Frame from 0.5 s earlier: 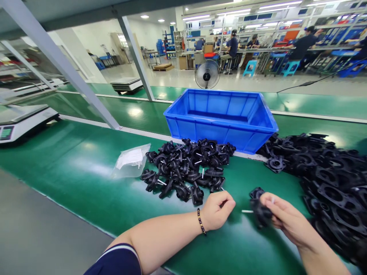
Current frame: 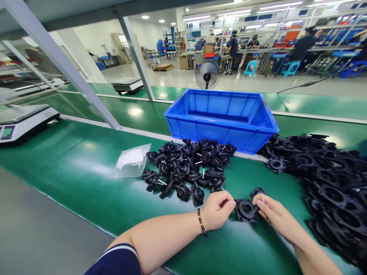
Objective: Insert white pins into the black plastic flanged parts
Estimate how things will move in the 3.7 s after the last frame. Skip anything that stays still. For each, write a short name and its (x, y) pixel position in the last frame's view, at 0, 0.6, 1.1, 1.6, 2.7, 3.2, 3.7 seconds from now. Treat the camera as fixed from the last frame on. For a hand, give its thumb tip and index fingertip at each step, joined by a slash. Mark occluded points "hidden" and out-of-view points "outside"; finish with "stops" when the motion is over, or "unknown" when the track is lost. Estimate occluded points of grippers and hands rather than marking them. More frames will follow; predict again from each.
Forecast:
black flanged part with white pin: (246, 210) (227, 176) stops
black plastic flanged part: (258, 193) (260, 199) (243, 229) (242, 224) (241, 202) (244, 205) (245, 215)
white pin: hidden hidden (261, 199) hidden (249, 207) (252, 212) hidden
white pin: (263, 200) (273, 196) (262, 199) hidden (254, 208) (256, 203) (251, 202)
left hand: (234, 203)/(231, 209) (244, 226)/(248, 203) (248, 234)/(247, 217) (244, 229)/(238, 218) (239, 198)/(234, 199) (242, 201)/(235, 201) (245, 215)/(239, 209)
right hand: (255, 199)/(255, 206) (267, 195)/(264, 196) (258, 199)/(252, 195) unknown

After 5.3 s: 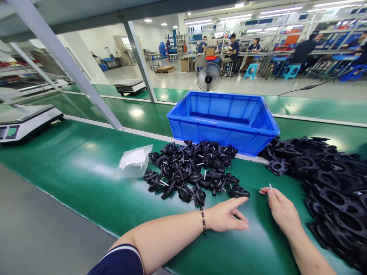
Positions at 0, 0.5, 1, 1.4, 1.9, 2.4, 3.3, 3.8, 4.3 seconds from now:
black plastic flanged part: (239, 192) (225, 184) (235, 187) stops
black plastic flanged part: (278, 167) (278, 167) (262, 178) (257, 201) (239, 215) (243, 221) hidden hidden (239, 202)
white pin: hidden (228, 186) (241, 173) stops
white pin: hidden (276, 172) (267, 171) (262, 187) (248, 203) (252, 193) hidden hidden hidden
left hand: (249, 233)/(247, 197) (243, 215)/(242, 192) (244, 218)/(245, 209) (244, 219)/(247, 210) (244, 219)/(243, 205) (246, 221)/(239, 213) unknown

